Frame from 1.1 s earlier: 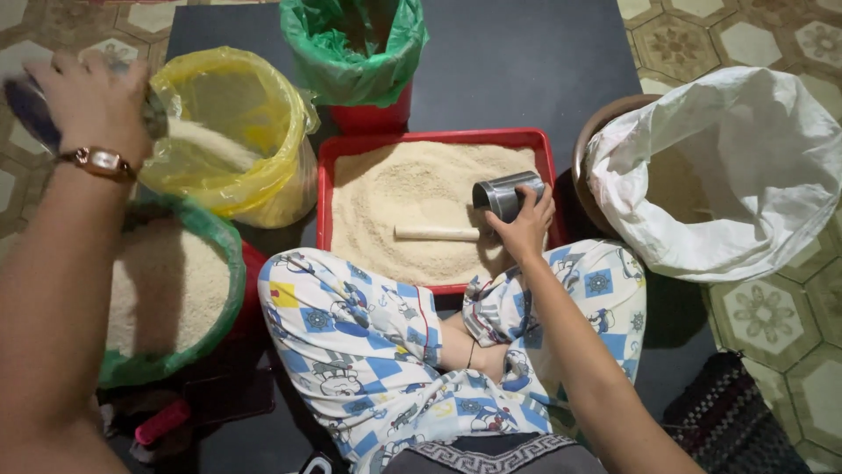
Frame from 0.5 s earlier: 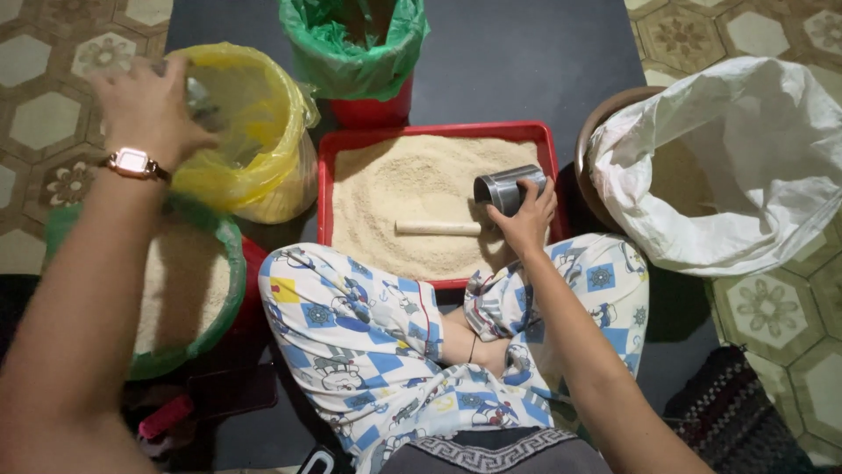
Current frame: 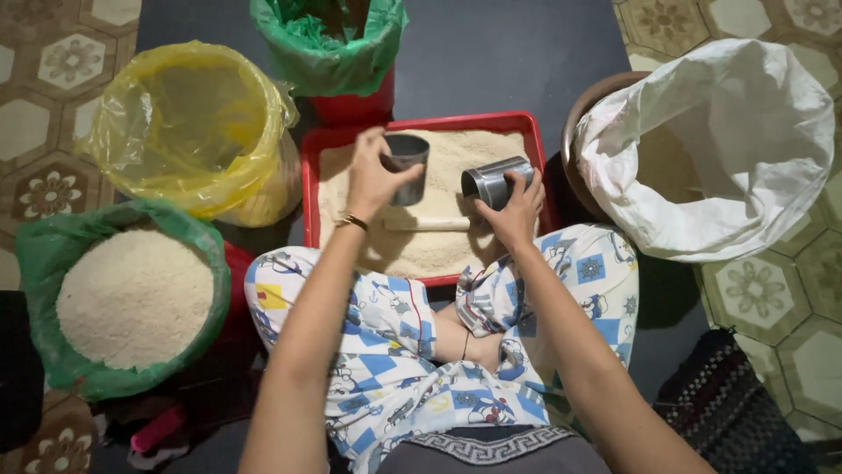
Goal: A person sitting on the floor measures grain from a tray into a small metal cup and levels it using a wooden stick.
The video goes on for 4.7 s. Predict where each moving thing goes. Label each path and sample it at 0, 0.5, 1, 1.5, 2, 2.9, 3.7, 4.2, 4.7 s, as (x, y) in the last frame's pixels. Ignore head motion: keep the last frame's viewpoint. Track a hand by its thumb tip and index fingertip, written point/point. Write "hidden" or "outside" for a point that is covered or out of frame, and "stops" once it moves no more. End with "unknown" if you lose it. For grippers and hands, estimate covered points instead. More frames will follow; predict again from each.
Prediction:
small metal measuring cup: (405, 167) (366, 172) (390, 189) (405, 191) (427, 187) stops
larger dark metal scoop can: (497, 182) (496, 172) (458, 167) (468, 185) (493, 185) (458, 125) (507, 173) stops
pale wooden stick: (428, 224) (428, 224) (428, 224) (428, 224) (428, 224) (403, 210) (427, 187) (429, 168) (428, 223)
left hand: (419, 171)/(387, 150) (371, 177)/(367, 181) (414, 190)/(406, 184) (396, 187)/(393, 195) (447, 204)/(443, 198) (416, 230)/(418, 228) (422, 204)/(416, 187) (424, 178)/(423, 164) (444, 207)/(404, 165)
right hand: (473, 203)/(506, 175) (471, 197)/(501, 166) (436, 190)/(466, 161) (464, 186)/(496, 170) (497, 189)/(529, 180) (439, 171)/(461, 126) (481, 201)/(511, 168) stops

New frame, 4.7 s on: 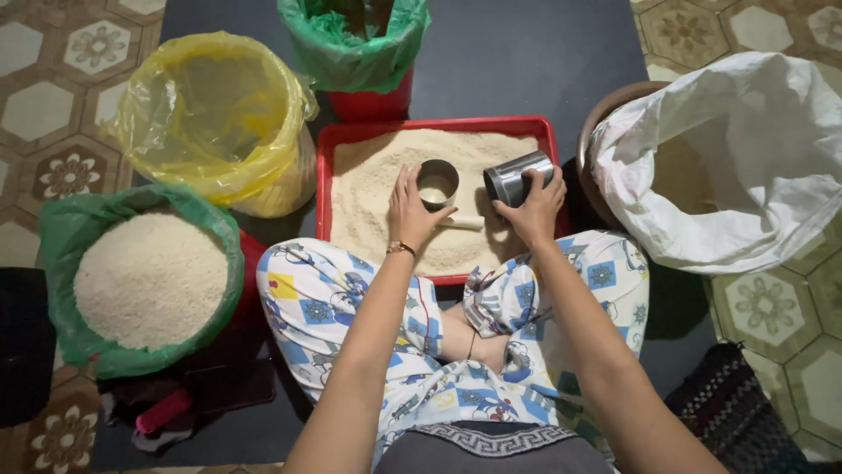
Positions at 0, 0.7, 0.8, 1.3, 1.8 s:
small metal measuring cup: (435, 184) (370, 171) (316, 169) (154, 164) (93, 144)
left hand: (458, 207)/(419, 164) (395, 173)/(317, 158) (335, 159)/(240, 162) (199, 181)/(132, 113) (152, 167)/(150, 101)

